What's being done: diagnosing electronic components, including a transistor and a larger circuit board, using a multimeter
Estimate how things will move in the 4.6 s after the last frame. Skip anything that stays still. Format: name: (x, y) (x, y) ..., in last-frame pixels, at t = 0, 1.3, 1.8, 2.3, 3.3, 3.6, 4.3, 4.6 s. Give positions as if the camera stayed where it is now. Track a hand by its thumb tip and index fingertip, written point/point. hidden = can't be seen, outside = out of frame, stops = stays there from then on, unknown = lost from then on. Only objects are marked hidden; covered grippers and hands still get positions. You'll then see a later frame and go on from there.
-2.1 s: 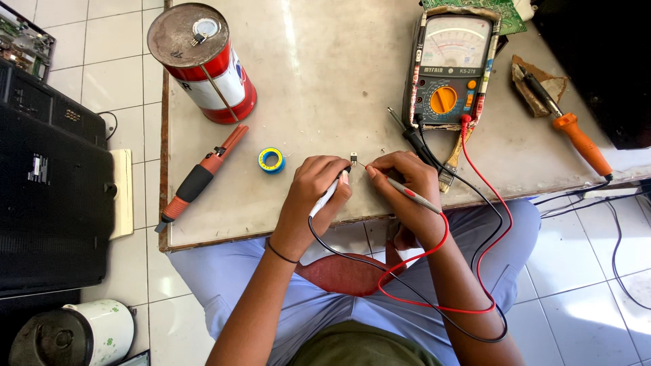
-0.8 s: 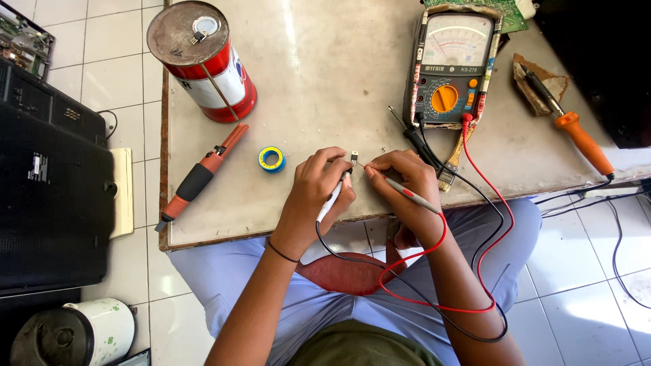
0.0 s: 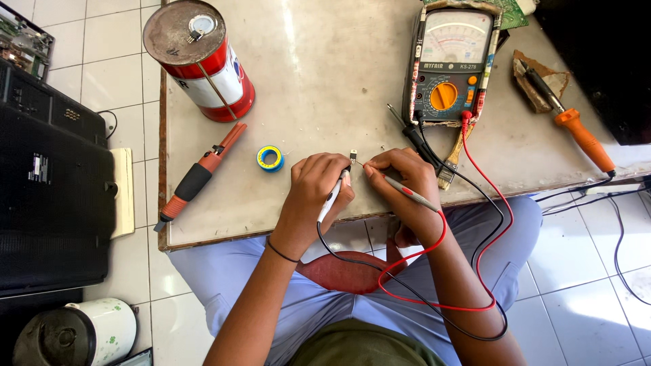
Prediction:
white test probe with black lead: (331, 199) (334, 199) (335, 201) (337, 206) (348, 213) stops
left hand: (348, 180)/(353, 163) (349, 182)/(354, 167) (349, 181)/(354, 163) (355, 183)/(353, 173) (358, 186)/(352, 180) stops

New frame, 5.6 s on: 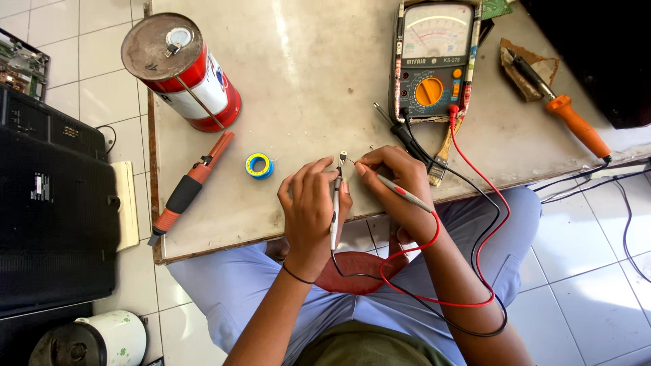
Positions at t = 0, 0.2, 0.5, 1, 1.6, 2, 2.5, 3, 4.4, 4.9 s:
grey test probe with red lead: (398, 190) (400, 190) (398, 193) (440, 120) (443, 106) (477, 95) (468, 155) (399, 185) (393, 186) (393, 185)
right hand: (357, 169)/(359, 167) (358, 167)/(356, 158) (355, 171)/(351, 165) (426, 94)/(437, 88) (442, 100)/(434, 90) (456, 74)/(443, 63) (435, 128)/(414, 116) (366, 170)/(364, 165) stops

